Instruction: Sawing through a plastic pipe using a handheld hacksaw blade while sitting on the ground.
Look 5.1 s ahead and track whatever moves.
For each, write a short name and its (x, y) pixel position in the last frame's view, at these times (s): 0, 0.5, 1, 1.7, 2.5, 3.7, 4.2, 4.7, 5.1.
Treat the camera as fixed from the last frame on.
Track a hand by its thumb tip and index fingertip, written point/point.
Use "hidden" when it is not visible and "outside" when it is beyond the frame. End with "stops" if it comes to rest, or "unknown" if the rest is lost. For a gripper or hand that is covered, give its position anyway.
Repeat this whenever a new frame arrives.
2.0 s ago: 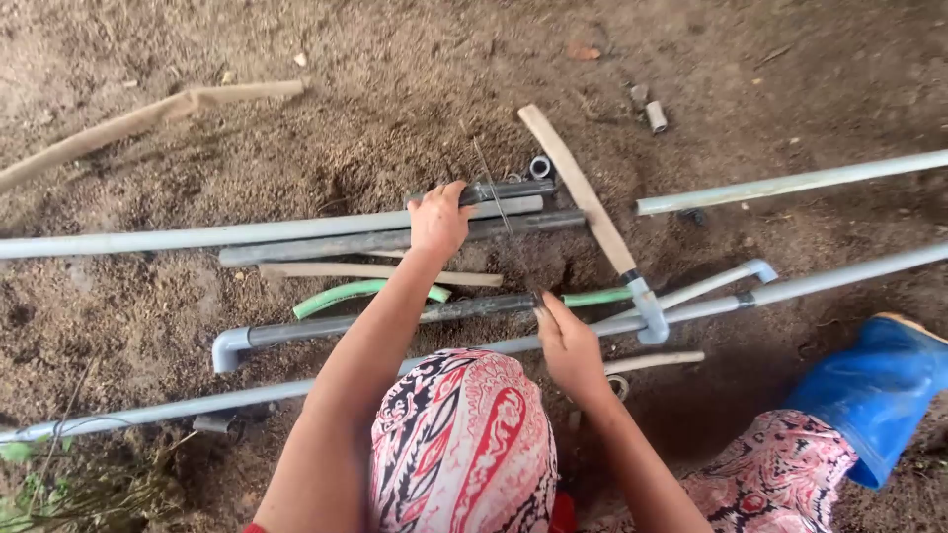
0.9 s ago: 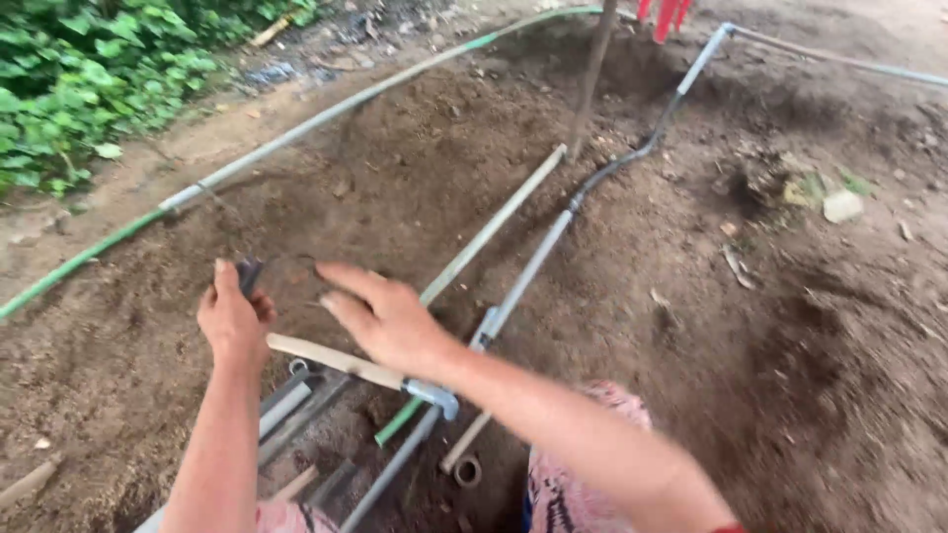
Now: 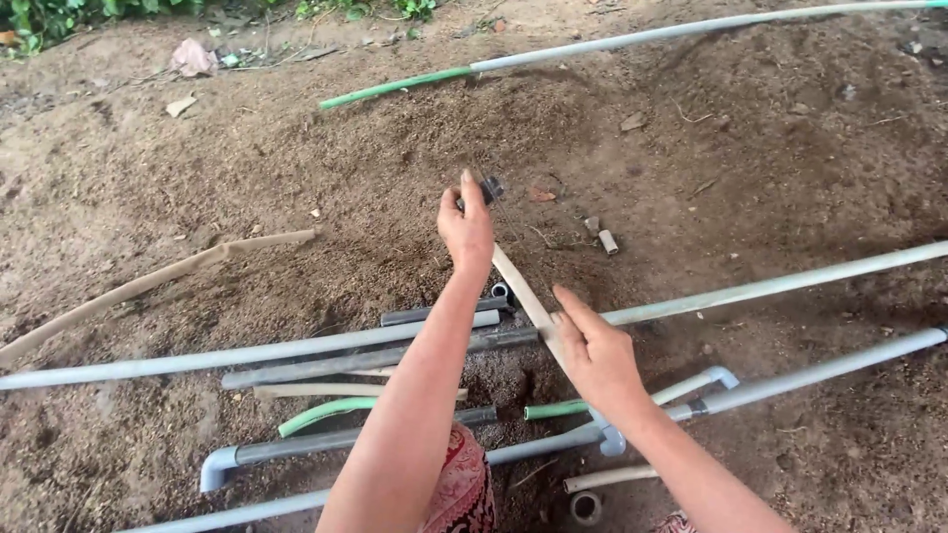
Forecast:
hacksaw blade: (527, 246) (527, 232) (527, 246) (534, 255) (534, 260) (531, 235) (535, 246) (533, 248) (525, 219)
short dark gray pipe piece: (483, 192) (506, 202) (481, 202) (503, 205) (498, 204) (504, 201) (506, 209) stops
left hand: (473, 171)/(485, 197) (490, 185)/(493, 204) (464, 192)/(474, 204) (488, 183)/(494, 201) (482, 184)/(491, 201) (495, 182)/(501, 196) (488, 185)/(499, 203) stops

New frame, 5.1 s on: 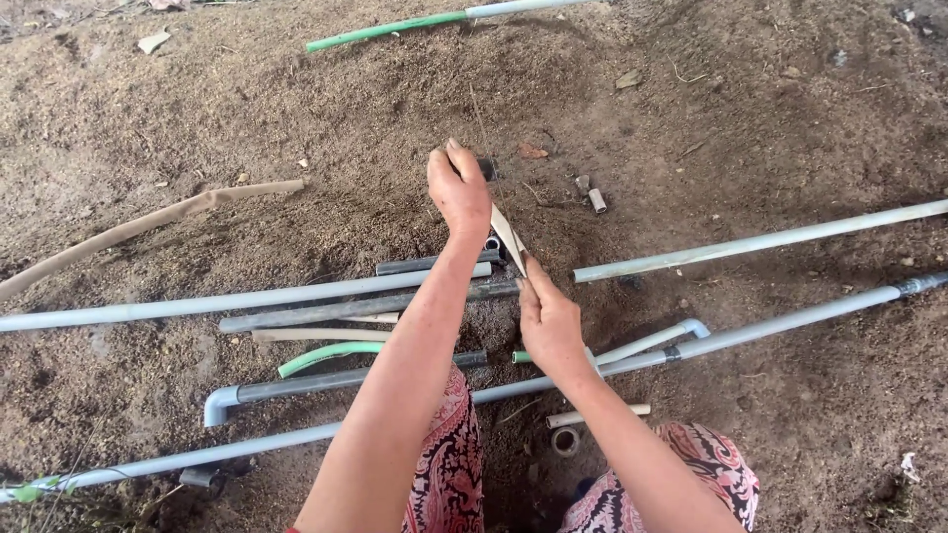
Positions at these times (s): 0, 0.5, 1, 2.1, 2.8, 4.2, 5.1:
hacksaw blade: (496, 175) (509, 179) (501, 164) (488, 193) (486, 195) (531, 206) (511, 299)
short dark gray pipe piece: (480, 169) (496, 175) (494, 176) (466, 172) (465, 168) (418, 146) (429, 260)
left hand: (457, 144)/(463, 165) (491, 149)/(485, 169) (490, 146)/(488, 170) (453, 139)/(465, 166) (449, 139)/(459, 160) (437, 148)/(415, 144) (430, 269)/(428, 260)
right hand: (525, 284)/(523, 252) (525, 274)/(527, 246) (522, 270)/(526, 244) (524, 295)/(522, 267) (523, 294)/(519, 263) (574, 300)/(573, 269) (561, 379)/(558, 354)

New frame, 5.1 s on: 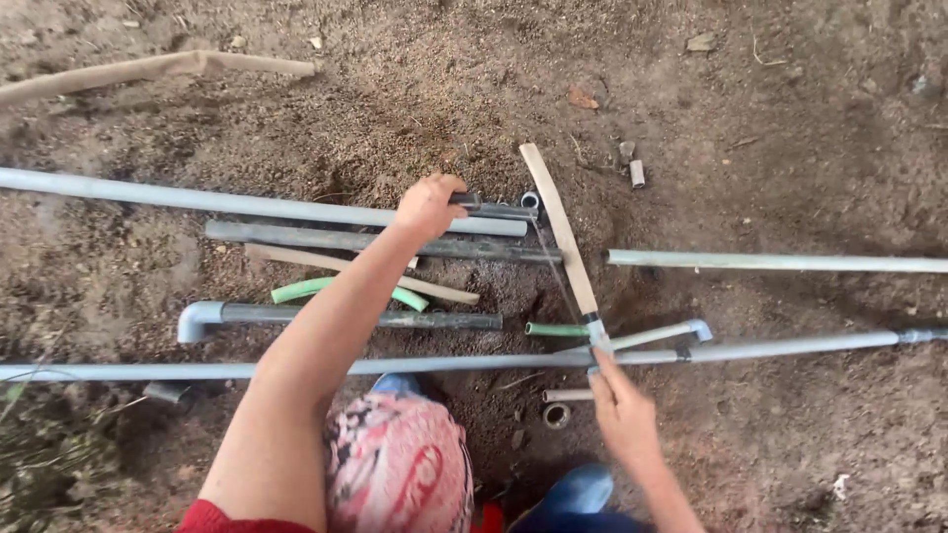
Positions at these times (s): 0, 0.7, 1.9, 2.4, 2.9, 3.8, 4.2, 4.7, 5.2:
hacksaw blade: (555, 275) (487, 223) (489, 229) (487, 236) (484, 227) (496, 236) (496, 249) (496, 220) (496, 209)
short dark gray pipe piece: (462, 198) (471, 204) (474, 207) (472, 208) (472, 209) (487, 214) stops
left hand: (462, 209)/(460, 197) (469, 213)/(463, 193) (475, 214)/(467, 198) (468, 208)/(465, 199) (469, 208)/(463, 205) (485, 213)/(478, 208) stops
right hand: (593, 378)/(593, 349) (499, 306)/(503, 291) (500, 306)/(505, 291) (496, 313)/(500, 297) (490, 310)/(495, 290) (500, 308)/(502, 295) (490, 319)/(500, 297) (493, 293)/(501, 280) (498, 280)/(504, 267)

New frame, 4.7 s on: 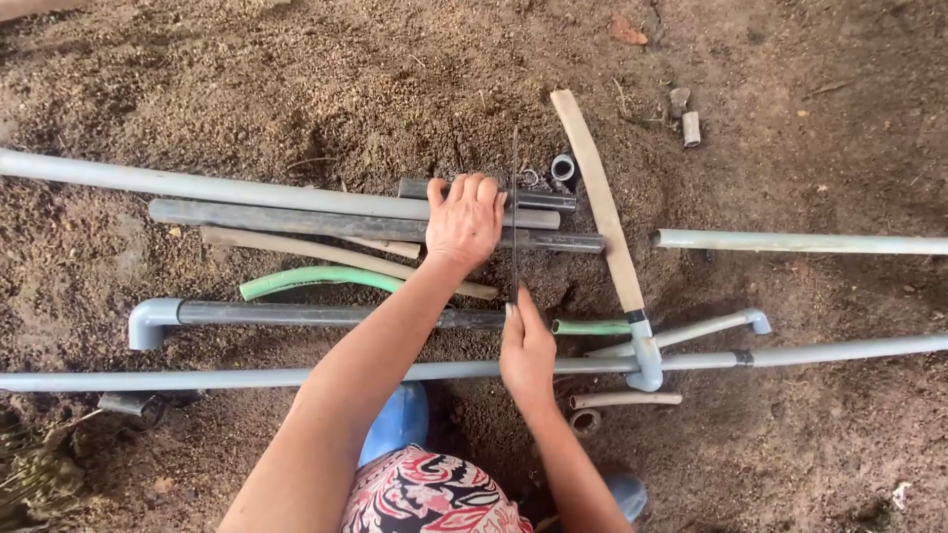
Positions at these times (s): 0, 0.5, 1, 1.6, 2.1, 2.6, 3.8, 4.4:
hacksaw blade: (515, 210) (518, 200) (518, 228) (535, 214) (523, 236) (521, 217) (521, 220) (523, 193)
right hand: (511, 309)/(519, 286) (518, 298)/(524, 274) (511, 325)/(517, 299) (545, 324)/(540, 292) (526, 341)/(534, 304) (527, 313)/(530, 287) (516, 315)/(527, 294) (524, 292)/(530, 267)

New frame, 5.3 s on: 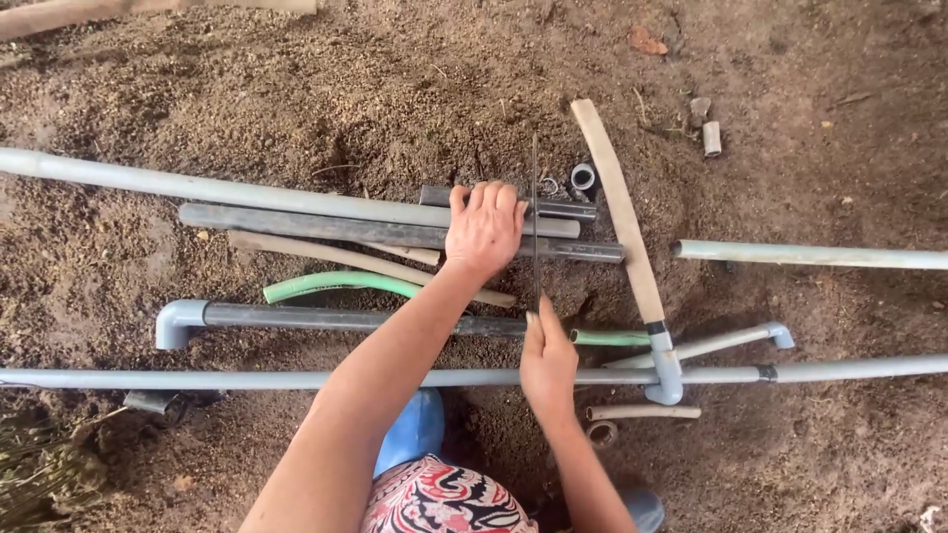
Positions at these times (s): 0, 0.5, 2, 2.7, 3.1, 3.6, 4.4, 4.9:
hacksaw blade: (536, 218) (536, 223) (531, 227) (532, 211) (532, 194) (533, 194) (535, 210) (532, 200)
right hand: (531, 318)/(539, 296) (531, 324)/(540, 299) (526, 331)/(533, 306) (531, 315)/(541, 288) (533, 292)/(538, 269) (542, 294)/(544, 268) (531, 314)/(538, 289) (533, 294)/(539, 269)

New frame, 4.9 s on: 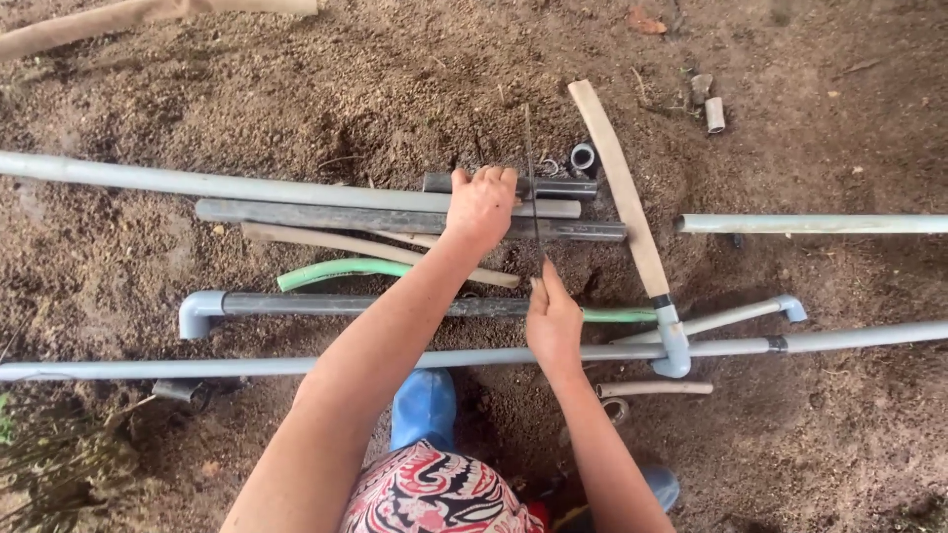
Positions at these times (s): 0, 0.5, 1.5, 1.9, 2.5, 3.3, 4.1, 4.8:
hacksaw blade: (533, 188) (532, 180) (531, 198) (535, 195) (529, 191) (528, 197) (630, 188) (580, 228)
short dark gray pipe piece: (521, 187) (521, 186) (520, 184) (523, 186) (520, 189) (517, 183) (481, 191) (498, 158)
left hand: (510, 200)/(506, 186) (512, 203)/(503, 186) (507, 195)/(505, 182) (512, 199)/(507, 183) (505, 198)/(504, 187) (509, 200)/(502, 183) (478, 210)/(470, 183) (490, 171)/(453, 153)
right hand: (539, 280)/(544, 255) (538, 277)/(543, 250) (533, 299)/(536, 268) (542, 297)/(545, 268) (539, 287)/(543, 257) (541, 295)/(545, 268) (598, 293)/(604, 272) (574, 309)/(569, 295)

